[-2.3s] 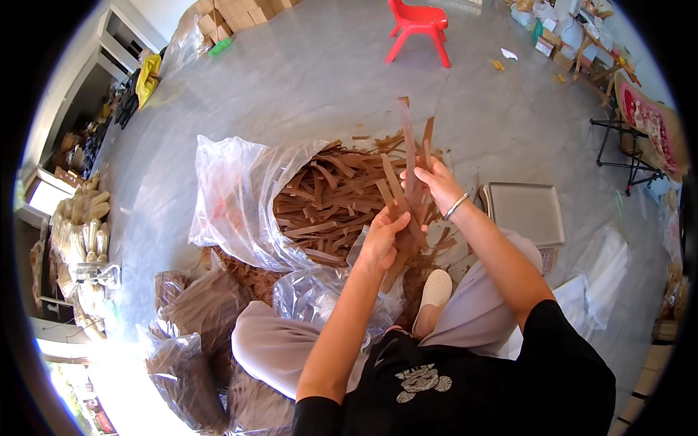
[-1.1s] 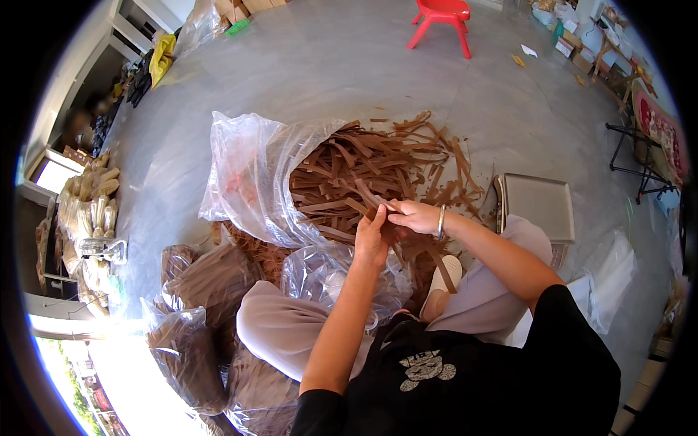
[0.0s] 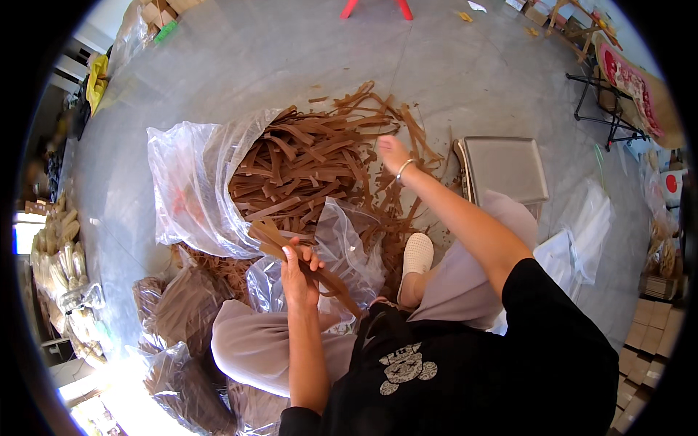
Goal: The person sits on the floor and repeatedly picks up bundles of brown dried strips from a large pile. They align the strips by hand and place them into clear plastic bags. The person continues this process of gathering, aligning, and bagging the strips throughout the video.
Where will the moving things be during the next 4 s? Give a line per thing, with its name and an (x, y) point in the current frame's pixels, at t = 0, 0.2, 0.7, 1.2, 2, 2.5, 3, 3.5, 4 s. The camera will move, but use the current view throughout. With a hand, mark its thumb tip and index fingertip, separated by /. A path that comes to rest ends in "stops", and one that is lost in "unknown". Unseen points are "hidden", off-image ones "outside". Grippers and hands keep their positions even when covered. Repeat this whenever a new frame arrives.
small bundle of brown dried strips: (302, 265) (306, 259) (305, 260) (310, 267) (358, 256) (391, 168) (368, 253) (369, 253) hidden
small clear plastic bag: (333, 267) (333, 267) (333, 267) (333, 267) (333, 267) (333, 267) (307, 275) (308, 281) (306, 281)
left hand: (287, 246)/(298, 240) (307, 246)/(311, 243) (307, 245)/(308, 243) (313, 252)/(317, 252) (376, 255)/(371, 251) (354, 239)/(318, 232) (343, 258)/(341, 265) (340, 275)/(339, 287) (360, 271)/(358, 281)
right hand: (378, 146)/(378, 139) (402, 188)/(397, 190) (376, 182)/(370, 177) (384, 171)/(380, 161) (347, 264)/(341, 249) (385, 176)/(387, 172) (371, 255)/(366, 250) (369, 235)/(371, 232) (307, 192)/(294, 170)

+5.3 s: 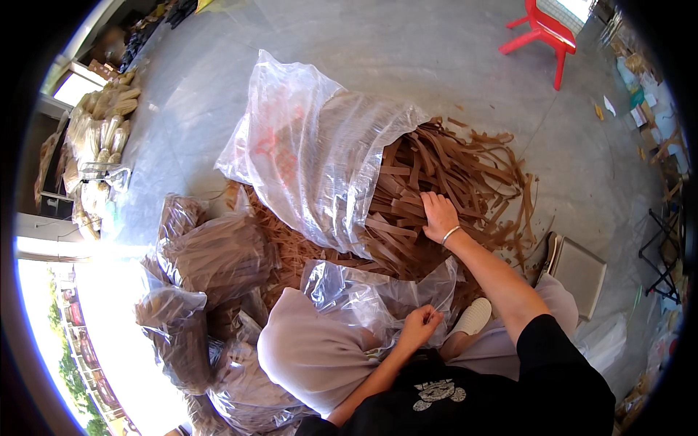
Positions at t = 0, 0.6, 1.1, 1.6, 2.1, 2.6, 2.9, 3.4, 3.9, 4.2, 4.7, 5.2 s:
thick bundle of brown dried strips: (420, 196) (419, 194) (468, 193) (509, 216) (514, 293) (478, 320) (470, 327) (459, 335) (459, 330) (459, 336) (462, 325) (428, 317)
left hand: (442, 314)/(434, 323) (442, 315)/(432, 323) (442, 315)/(433, 321) (486, 319)/(436, 276) (497, 327)/(412, 247) (402, 207)/(426, 192) (395, 210)/(405, 207) (273, 196)/(289, 194) (165, 241)/(163, 227) (404, 369)/(394, 333) (431, 365)/(429, 357) (436, 321)/(435, 290)
right hand: (428, 223)/(423, 195) (432, 225)/(423, 193) (479, 208)/(482, 175) (504, 223)/(513, 181) (504, 308)/(497, 252) (483, 339)/(449, 300) (479, 338)/(438, 312) (479, 320)/(430, 315) (484, 306)/(431, 307) (484, 313)/(436, 311) (470, 315)/(445, 307) (416, 312)/(441, 266)

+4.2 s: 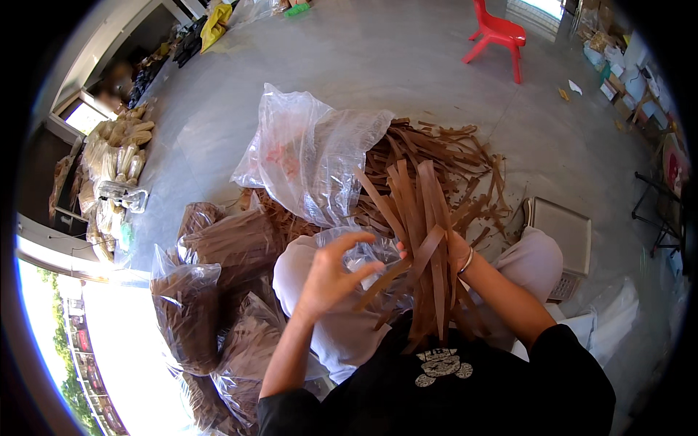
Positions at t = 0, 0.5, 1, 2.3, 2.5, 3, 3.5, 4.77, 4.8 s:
thick bundle of brown dried strips: (428, 251) (432, 248) (405, 252) (470, 262) (469, 254) (449, 246) (468, 255) (457, 229) (460, 227)
left hand: (376, 266)/(364, 232) (406, 277)/(402, 267) (404, 238)/(407, 227) (474, 250)/(470, 240) (468, 240)/(467, 233) (447, 234)/(456, 231) (465, 252)/(478, 245) (467, 234)/(458, 196) (468, 233)/(460, 195)
right hand: (442, 223)/(404, 232) (435, 235)/(414, 235) (395, 251)/(412, 214) (473, 263)/(472, 246) (472, 258)/(473, 237) (439, 281)/(457, 236) (489, 150)/(497, 128) (444, 214)/(444, 203) (446, 211)/(446, 200)

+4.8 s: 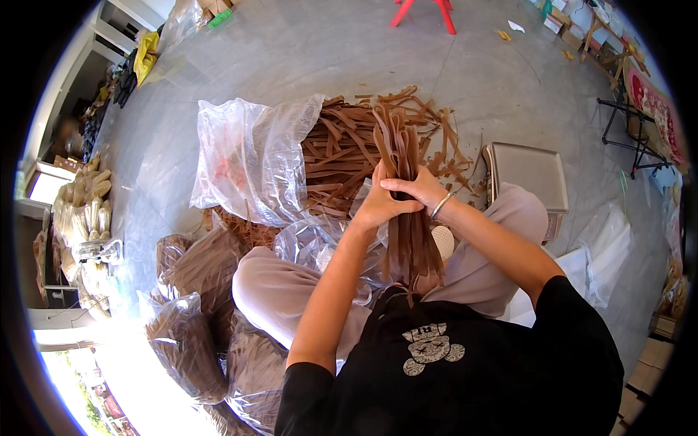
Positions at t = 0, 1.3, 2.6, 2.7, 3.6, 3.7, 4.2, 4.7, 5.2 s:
thick bundle of brown dried strips: (406, 196) (410, 232) (413, 238) (414, 242) (413, 226) stops
fanned bundle of brown dried strips: hidden hidden hidden hidden hidden hidden hidden (409, 142) (435, 122)
small clear plastic bag: (322, 246) (326, 248) (334, 238) (329, 240) (340, 241) (344, 248) (347, 242) (349, 239) (329, 245)
left hand: (418, 199)/(401, 162) (388, 242)/(391, 239) (383, 239)/(386, 221) (372, 235)/(372, 218) (374, 243)/(380, 250) (385, 257)/(387, 266) (388, 237)/(382, 244) (386, 225)/(385, 228) (384, 214)/(385, 212)
right hand: (387, 183)/(387, 171) (411, 249)/(396, 238) (384, 270)/(379, 261) (384, 268)/(379, 259) (412, 194)/(413, 192) (406, 153)/(401, 143) (425, 129)/(430, 99) (414, 145)/(414, 137) (449, 128)/(450, 131)

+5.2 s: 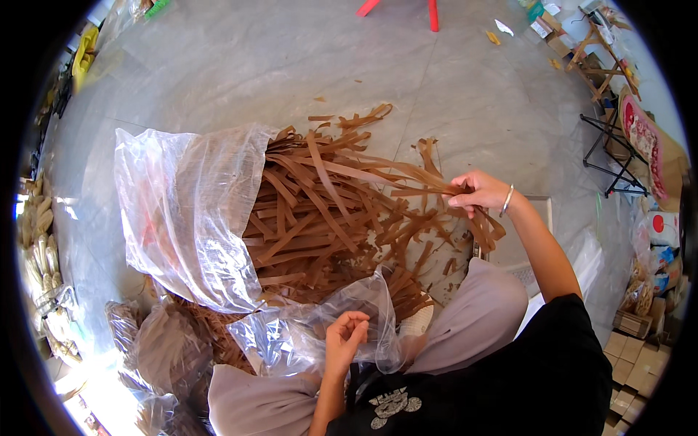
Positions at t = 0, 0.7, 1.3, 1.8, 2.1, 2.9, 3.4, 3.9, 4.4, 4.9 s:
fanned bundle of brown dried strips: (431, 187) (353, 314) (330, 366) (361, 384) (352, 385) (329, 381) (315, 366) (303, 346) (295, 331) (304, 322)
left hand: (366, 323)/(367, 319) (359, 290)/(350, 269) (319, 327)/(311, 308) (363, 351)/(367, 339) (342, 351)/(349, 331) (354, 418)/(352, 403) (314, 344)/(305, 332) (303, 329)/(294, 325) (298, 315)/(290, 311) (309, 308)/(304, 304)
right hand: (451, 203)/(450, 202) (412, 353)/(410, 331) (461, 320)/(436, 323) (368, 389)/(352, 375) (334, 389)/(323, 370) (334, 299)/(323, 295) (348, 386)/(327, 367) (343, 218)/(346, 186) (290, 205)/(295, 179) (334, 295)/(324, 258)

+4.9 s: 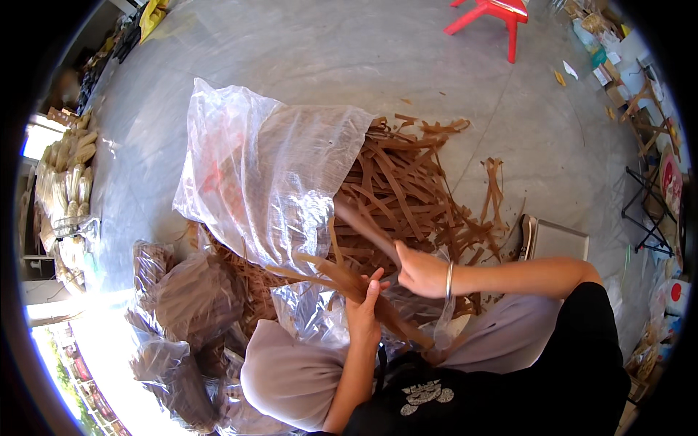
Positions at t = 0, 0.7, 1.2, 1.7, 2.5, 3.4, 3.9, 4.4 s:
fanned bundle of brown dried strips: (365, 294) (368, 288) (375, 291) (405, 302) (391, 367) (359, 354) (354, 361) (379, 365)
left hand: (375, 280)/(369, 277) (389, 288)/(381, 274) (391, 287)/(384, 275) (416, 300)/(409, 275) (398, 383)/(409, 345) (369, 364)/(359, 323) (365, 364)/(351, 323) (399, 380)/(394, 333)
right hand: (402, 273)/(399, 238) (352, 180)/(377, 146) (414, 190)/(414, 176) (436, 321)/(432, 281) (443, 314)/(435, 307) (416, 375)/(417, 359) (426, 371)/(431, 362) (425, 375)/(427, 371)

